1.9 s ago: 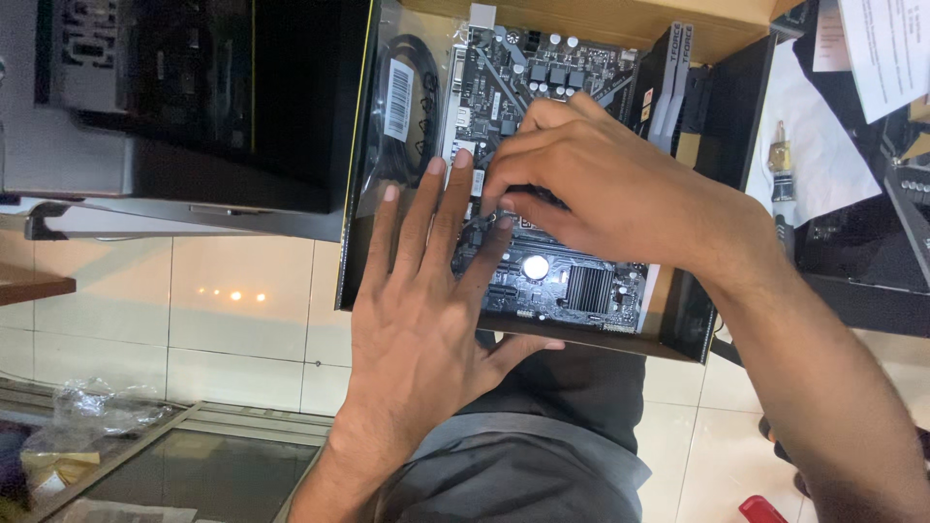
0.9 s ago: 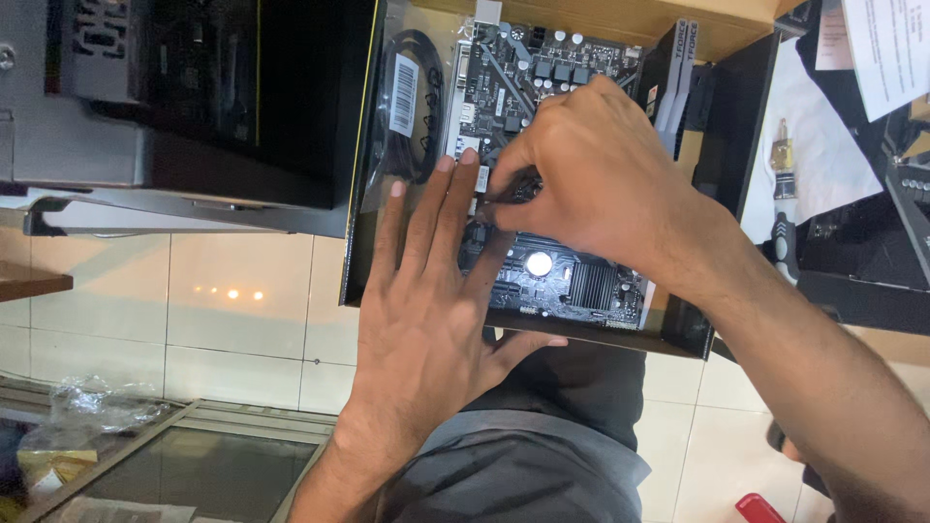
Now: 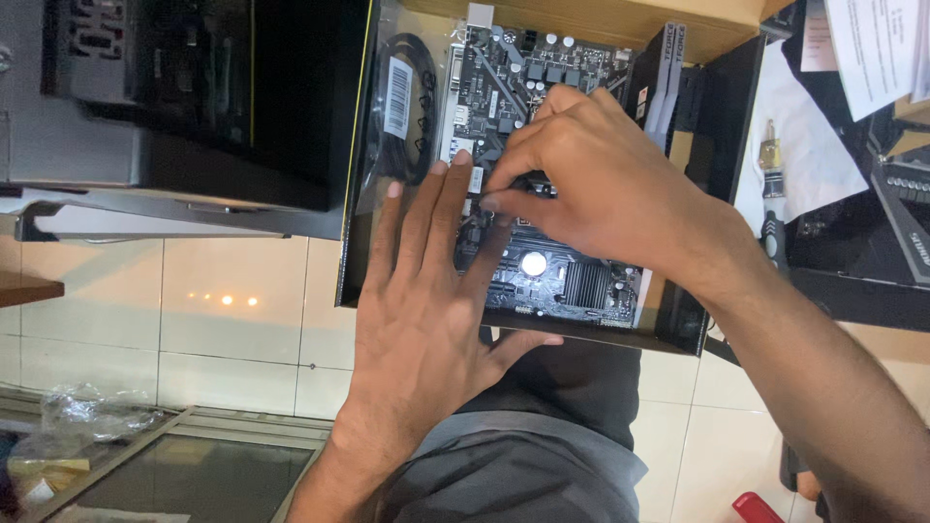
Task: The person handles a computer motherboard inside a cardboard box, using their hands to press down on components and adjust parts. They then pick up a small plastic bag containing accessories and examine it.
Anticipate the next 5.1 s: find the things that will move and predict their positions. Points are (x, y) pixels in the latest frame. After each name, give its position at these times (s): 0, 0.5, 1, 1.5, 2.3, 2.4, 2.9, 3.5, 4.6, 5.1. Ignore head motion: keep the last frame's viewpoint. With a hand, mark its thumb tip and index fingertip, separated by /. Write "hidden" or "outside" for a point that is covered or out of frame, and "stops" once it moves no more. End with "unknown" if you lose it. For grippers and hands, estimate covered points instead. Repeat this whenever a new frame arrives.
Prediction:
black motherboard: (546, 180) (546, 180) (546, 180) (546, 180) (546, 180) (546, 180) (546, 180) (546, 180) (546, 180) (579, 158)
left hand: (572, 331)/(500, 222) (572, 334)/(501, 227) (573, 341)/(501, 217) (584, 354)/(510, 217) (609, 361)/(524, 206) (612, 364)/(527, 196) (614, 364)/(523, 203) (616, 364)/(527, 216) (515, 151)/(459, 111) (484, 149)/(467, 89)
right hand: (486, 213)/(489, 200) (524, 193)/(481, 209) (554, 186)/(513, 179) (677, 177)/(641, 166) (709, 194)/(666, 173) (706, 195)/(664, 174) (705, 196)/(660, 177) (699, 196)/(656, 178) (718, 162)/(664, 233) (844, 169)/(767, 98)

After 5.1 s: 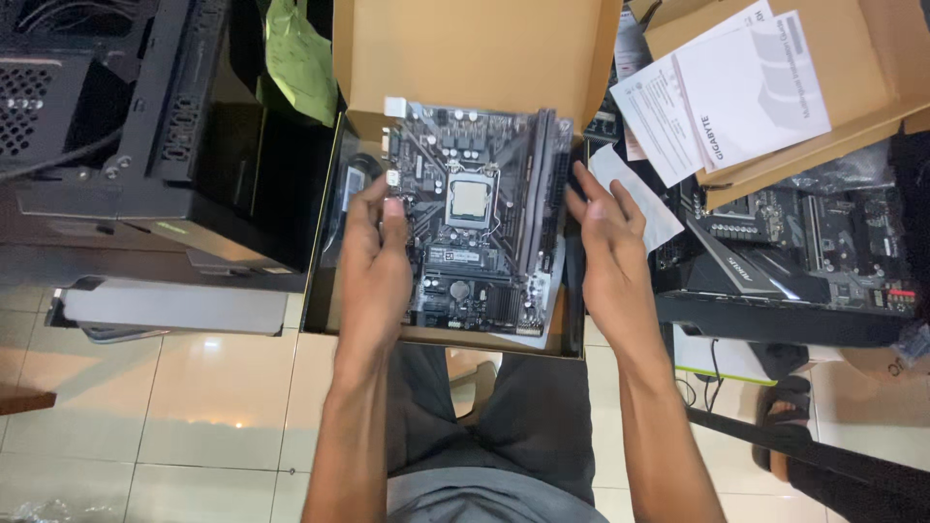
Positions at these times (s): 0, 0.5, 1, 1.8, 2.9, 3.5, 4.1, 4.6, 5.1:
black motherboard: (472, 221) (475, 205) (474, 230) (471, 248) (465, 253) (468, 252) (471, 246) (483, 244) (490, 242)
left hand: (392, 210)/(387, 180) (374, 216)/(366, 174) (413, 218)/(390, 183) (426, 227)/(397, 206) (402, 258)/(390, 251) (396, 248)/(400, 249) (377, 237)/(372, 234) (381, 239)/(381, 220) (409, 262)/(385, 204)
right hand: (600, 205)/(571, 174) (598, 218)/(577, 171) (566, 206)/(552, 258) (519, 207)/(550, 242) (567, 261)/(559, 225) (587, 231)/(556, 207) (606, 210)/(572, 196) (603, 200)/(579, 199) (582, 195)/(553, 182)

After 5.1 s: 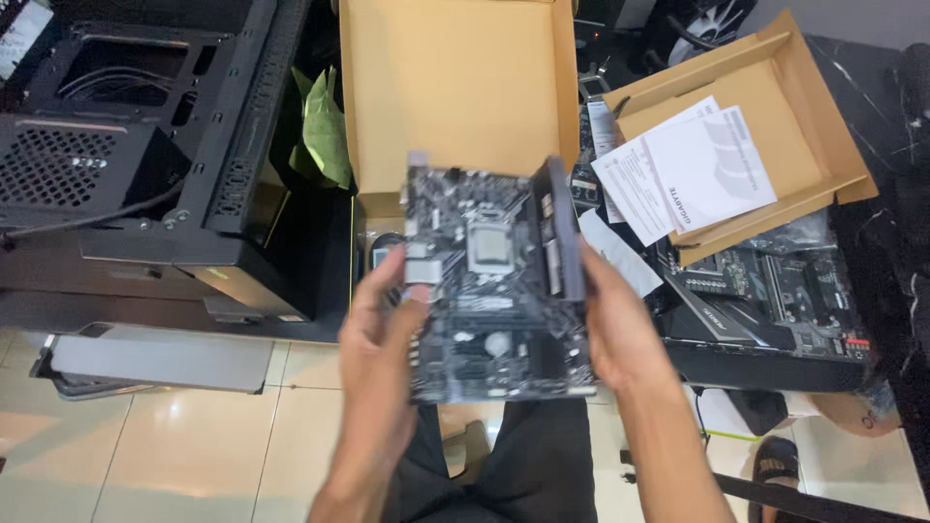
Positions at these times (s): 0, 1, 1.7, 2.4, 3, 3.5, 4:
black motherboard: (496, 283) (577, 244) (555, 252) (495, 272) (468, 256) (476, 273) (469, 274)
metal I/O shield in a clear plastic bag: hidden (458, 230) (418, 198) (390, 249) (383, 235) (402, 251) (417, 259)
left hand: (431, 295)/(405, 247) (482, 256)/(439, 229) (441, 204)/(450, 195) (401, 238)/(423, 259) (397, 232)/(411, 259) (414, 248)/(417, 269) (418, 283)/(408, 272)
right hand: (576, 243)/(550, 232) (662, 227)/(648, 203) (651, 244)/(651, 223) (579, 233)/(571, 219) (549, 202)/(531, 218) (557, 218)/(551, 226) (517, 210)/(517, 281)

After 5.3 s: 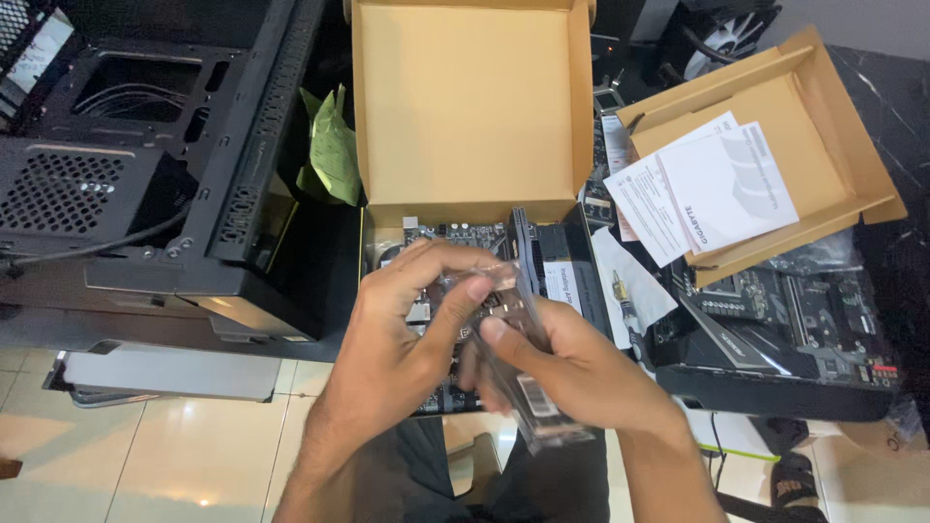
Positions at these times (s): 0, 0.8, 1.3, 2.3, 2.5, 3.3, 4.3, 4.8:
metal I/O shield in a clear plastic bag: (511, 353) (500, 326) (512, 386) (477, 305) (480, 302) (428, 291) (442, 396) (436, 372)
left hand: (482, 277)/(498, 274) (491, 277)/(461, 320) (484, 293)/(498, 296) (491, 278)/(480, 281) (465, 265)/(466, 284) (464, 265)/(452, 274) (424, 222)/(439, 280) (430, 227)/(434, 256)
right hand: (485, 334)/(474, 369) (489, 336)/(489, 357) (483, 346)/(470, 361) (514, 285)/(493, 270) (511, 290)/(475, 268) (483, 281)/(512, 327) (494, 274)/(499, 298) (487, 301)/(486, 314)

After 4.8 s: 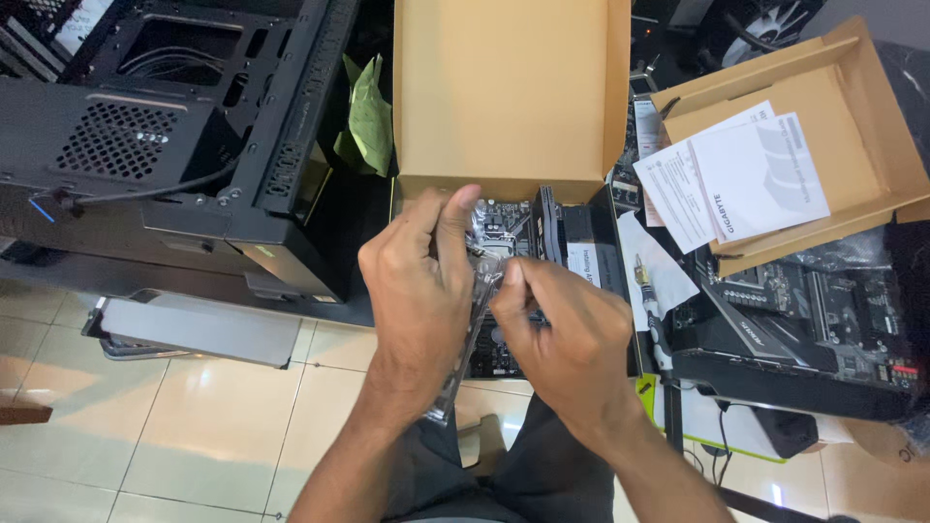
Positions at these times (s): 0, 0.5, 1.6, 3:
metal I/O shield in a clear plastic bag: (464, 337) (434, 307) (605, 262) (780, 255)
left hand: (465, 196)/(467, 226) (407, 148)/(428, 206) (574, 232)/(578, 252) (848, 128)/(835, 145)
right hand: (517, 272)/(514, 285) (459, 373)/(467, 393) (682, 197)/(654, 217) (904, 194)/(860, 198)

